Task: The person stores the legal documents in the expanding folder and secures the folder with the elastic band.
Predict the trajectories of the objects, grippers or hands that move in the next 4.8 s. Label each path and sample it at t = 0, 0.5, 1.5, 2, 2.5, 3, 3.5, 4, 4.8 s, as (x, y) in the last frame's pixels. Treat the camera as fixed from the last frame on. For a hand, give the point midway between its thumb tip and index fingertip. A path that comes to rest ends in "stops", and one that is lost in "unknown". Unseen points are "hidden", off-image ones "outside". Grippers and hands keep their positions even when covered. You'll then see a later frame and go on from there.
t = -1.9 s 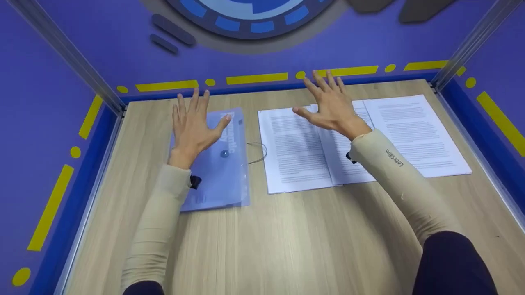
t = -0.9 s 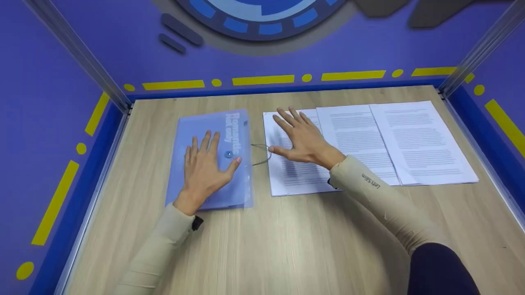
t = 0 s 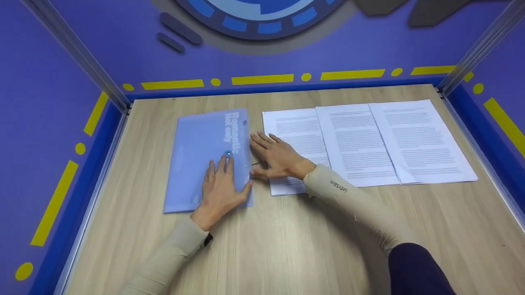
left hand: (244, 171) (243, 176) (236, 172) (222, 176) (205, 175) (194, 162) (183, 160) (190, 162) (195, 163)

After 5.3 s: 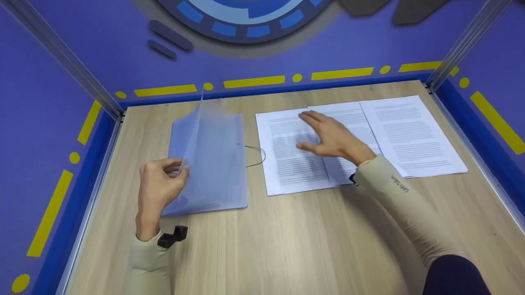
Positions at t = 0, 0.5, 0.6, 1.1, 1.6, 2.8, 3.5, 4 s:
right hand: (300, 134) (332, 123) (340, 121) (373, 118) (406, 125) (440, 139) stops

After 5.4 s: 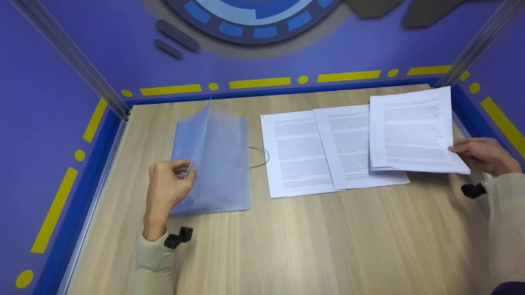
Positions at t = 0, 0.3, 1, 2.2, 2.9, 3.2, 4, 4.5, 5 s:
white printed document stack: hidden (411, 130) hidden (349, 125) (326, 125) (312, 127) (282, 133) (262, 133) (252, 135)

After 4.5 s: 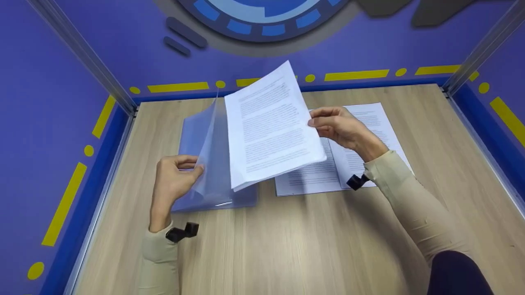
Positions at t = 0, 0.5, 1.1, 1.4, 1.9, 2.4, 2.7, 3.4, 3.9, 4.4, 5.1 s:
white printed document stack: (270, 130) (260, 131) (251, 133) (251, 133) (246, 135) (239, 138) (234, 141) (226, 145) (222, 148) (220, 147) (215, 148)
right hand: (310, 125) (298, 126) (286, 128) (285, 127) (279, 129) (268, 134) (261, 137) (248, 143) (241, 147) (237, 144) (228, 147)

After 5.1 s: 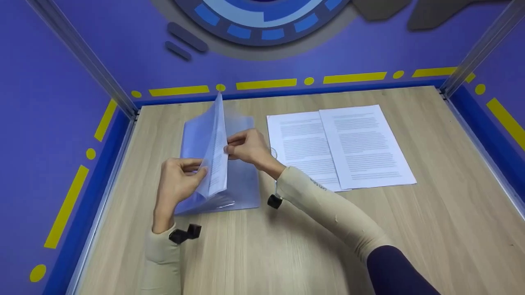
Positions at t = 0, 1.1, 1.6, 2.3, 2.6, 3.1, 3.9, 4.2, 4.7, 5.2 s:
right hand: (229, 149) (236, 146) (253, 141) (303, 128) (321, 126) (349, 129) (382, 139) (391, 142) stops

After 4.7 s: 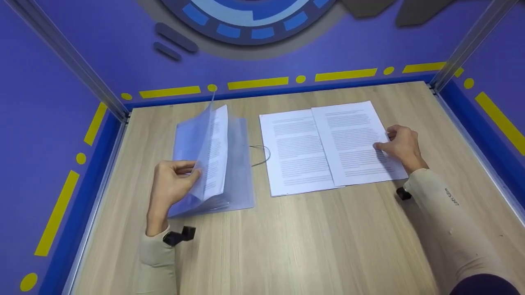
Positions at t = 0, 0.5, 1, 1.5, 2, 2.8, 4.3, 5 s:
white printed document stack: (358, 143) (358, 142) (358, 142) (359, 142) (360, 140) (350, 130) (311, 131) (286, 138)
right hand: (384, 142) (383, 141) (390, 139) (391, 141) (391, 143) (383, 136) (348, 133) (323, 138)

